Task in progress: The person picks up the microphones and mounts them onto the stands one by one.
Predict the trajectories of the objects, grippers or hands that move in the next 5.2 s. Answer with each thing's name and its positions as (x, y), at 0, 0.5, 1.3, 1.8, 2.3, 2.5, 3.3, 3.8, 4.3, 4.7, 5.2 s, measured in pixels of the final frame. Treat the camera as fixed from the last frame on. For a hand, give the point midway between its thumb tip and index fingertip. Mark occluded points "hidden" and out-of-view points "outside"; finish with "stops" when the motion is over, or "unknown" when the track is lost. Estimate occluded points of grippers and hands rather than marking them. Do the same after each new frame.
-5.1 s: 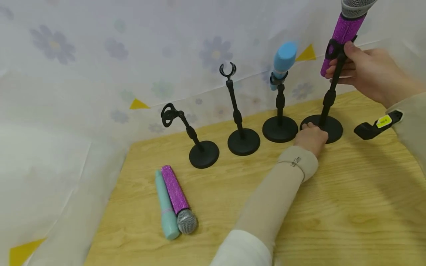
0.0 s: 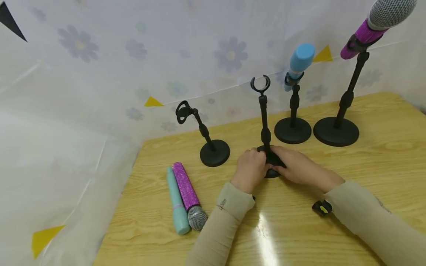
black microphone stand with U-shaped clip: (266, 136) (276, 149) (278, 161) (278, 162) (277, 160) (277, 161) (277, 161) (277, 161) (277, 161) (276, 161) hidden
glittery purple microphone: (188, 194) (188, 194) (188, 194) (188, 194) (188, 194) (188, 194) (194, 191) (198, 190) (201, 179) (208, 172) (222, 150)
left hand: (269, 163) (276, 171) (277, 193) (258, 192) (198, 175) (186, 176) (193, 183) (197, 183) (200, 174) (208, 170) (226, 159)
right hand: (273, 158) (282, 171) (280, 185) (280, 183) stops

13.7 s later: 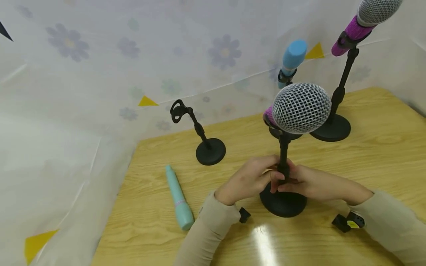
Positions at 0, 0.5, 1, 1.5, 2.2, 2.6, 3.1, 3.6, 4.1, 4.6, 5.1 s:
black microphone stand with U-shaped clip: (283, 169) (282, 167) (282, 165) (281, 163) (279, 174) (279, 174) (279, 174) (277, 174) (279, 175) stops
glittery purple microphone: (292, 112) (291, 108) (289, 105) (288, 102) (278, 135) (278, 134) (278, 135) (275, 136) (276, 138) stops
left hand: (291, 172) (290, 169) (291, 167) (290, 164) (287, 158) (288, 155) (285, 157) (285, 161) (283, 157) (284, 159) (285, 165)
right hand: (277, 182) (277, 185) (278, 184) (277, 182) (273, 174) (274, 176) (273, 176) (272, 178) (273, 175) (275, 174) (275, 182)

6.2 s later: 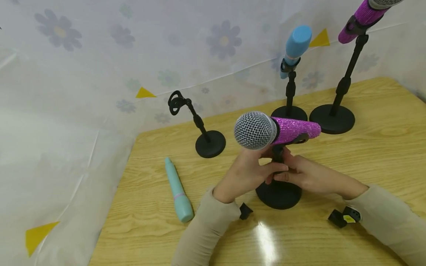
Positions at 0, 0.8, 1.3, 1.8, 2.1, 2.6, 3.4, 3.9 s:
glittery purple microphone: (278, 131) (281, 133) (286, 128) (286, 127) (287, 126) (286, 125) (287, 124) (274, 124)
left hand: (290, 157) (284, 155) (284, 155) (283, 154) (282, 153) (282, 152) (286, 156) (288, 153)

